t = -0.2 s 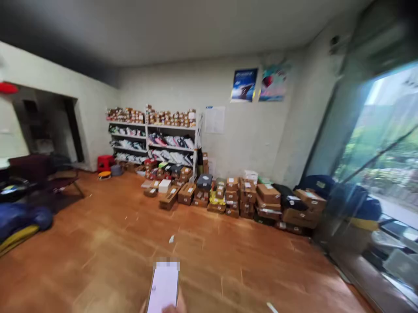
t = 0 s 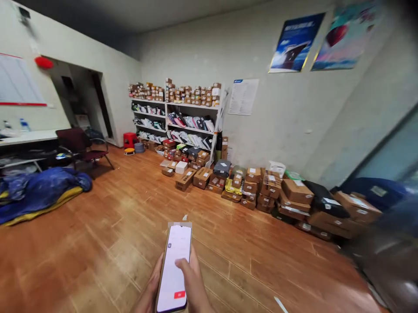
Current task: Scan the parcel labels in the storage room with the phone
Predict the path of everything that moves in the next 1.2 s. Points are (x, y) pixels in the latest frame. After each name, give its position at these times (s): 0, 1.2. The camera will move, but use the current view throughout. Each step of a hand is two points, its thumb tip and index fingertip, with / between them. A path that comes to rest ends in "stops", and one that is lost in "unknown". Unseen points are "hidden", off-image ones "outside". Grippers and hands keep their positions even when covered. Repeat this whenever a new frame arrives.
smartphone: (175, 266) (143, 172)
left hand: (153, 270)/(166, 251) (133, 175)/(140, 174)
right hand: (177, 259)/(177, 243) (145, 170)/(145, 168)

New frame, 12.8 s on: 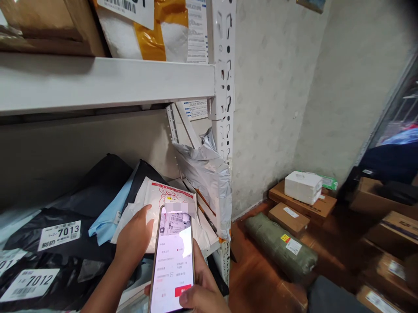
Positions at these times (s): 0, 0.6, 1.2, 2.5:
smartphone: (172, 259) (183, 278) outside hidden
white mailer with red print: (165, 213) (165, 214) (168, 222) (168, 222)
left hand: (149, 219)/(149, 207) (155, 221)/(155, 214) outside unknown
right hand: (179, 308)/(176, 234) outside/(190, 244) outside unknown

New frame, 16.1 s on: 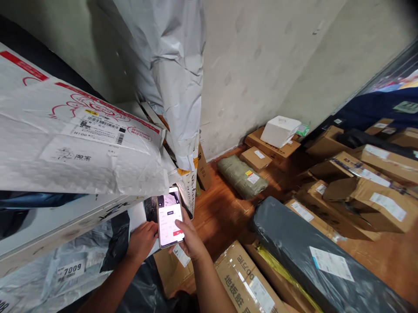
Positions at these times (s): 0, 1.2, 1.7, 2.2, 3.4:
smartphone: (170, 217) (174, 247) outside hidden hidden
right hand: (175, 222)/(174, 204) (179, 274)/(179, 229) outside unknown

